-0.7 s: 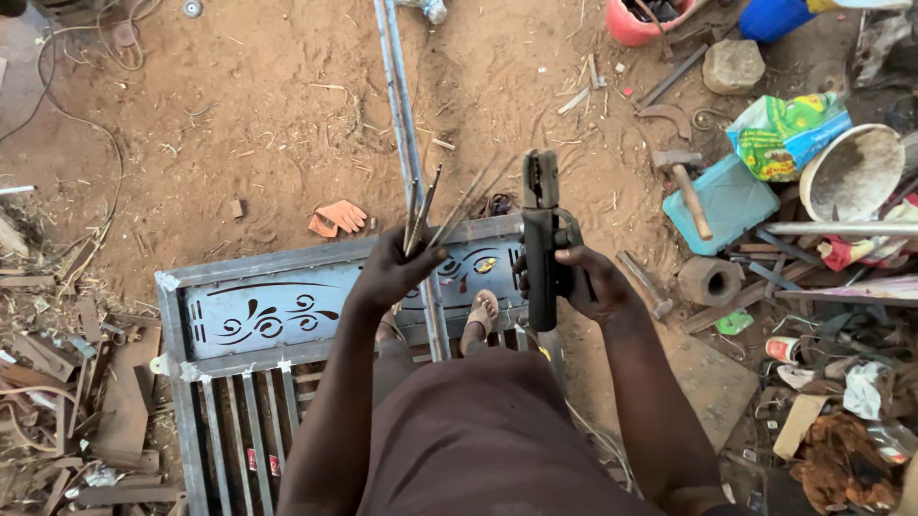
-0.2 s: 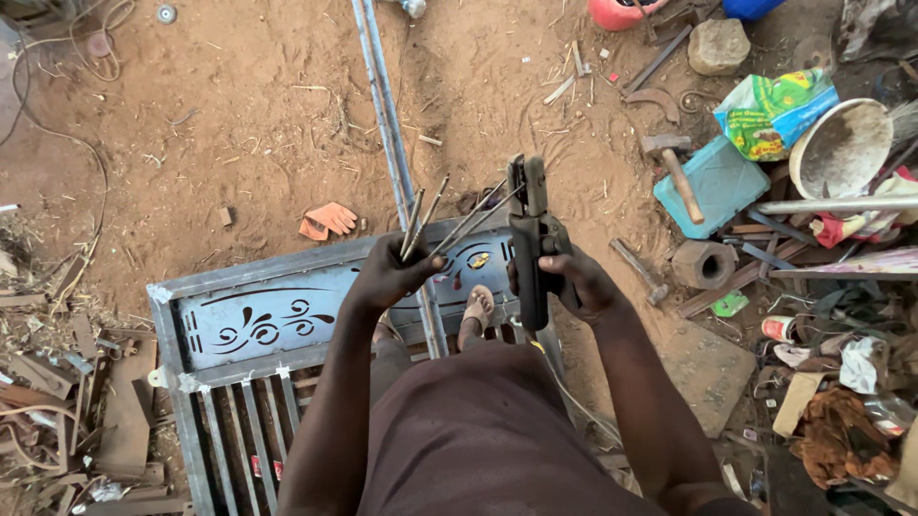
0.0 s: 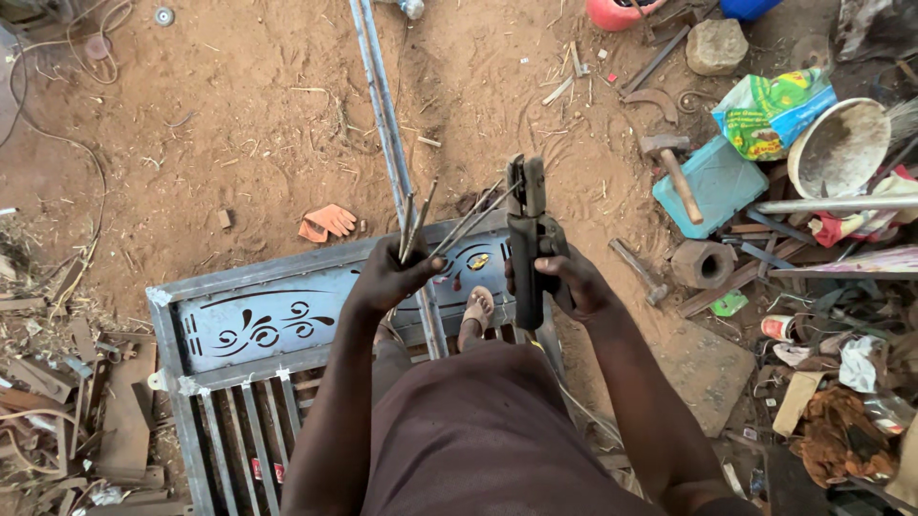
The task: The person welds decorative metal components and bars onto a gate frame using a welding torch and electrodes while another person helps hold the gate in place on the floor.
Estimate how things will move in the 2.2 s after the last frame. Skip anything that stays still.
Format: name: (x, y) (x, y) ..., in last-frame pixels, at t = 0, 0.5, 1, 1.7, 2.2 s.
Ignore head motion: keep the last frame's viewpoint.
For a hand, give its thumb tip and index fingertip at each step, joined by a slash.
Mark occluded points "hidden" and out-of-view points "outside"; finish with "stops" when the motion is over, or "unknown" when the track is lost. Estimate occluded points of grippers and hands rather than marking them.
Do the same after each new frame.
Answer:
black electrode holder: (526, 244) (524, 231) (463, 188) (404, 130) (445, 99)
bunch of welding electrodes: (415, 225) (415, 212) (361, 165) (303, 93) (339, 64)
single welding electrode: (472, 224) (454, 211) (400, 164) (334, 106) (371, 80)
left hand: (442, 264)/(419, 272) (419, 250)/(403, 259) (367, 196)/(355, 206) (295, 121)/(287, 124) (339, 98)/(319, 104)
right hand: (543, 266)/(515, 250) (527, 260)/(518, 240) (468, 207)/(462, 199) (399, 150)/(409, 129) (446, 115)/(447, 96)

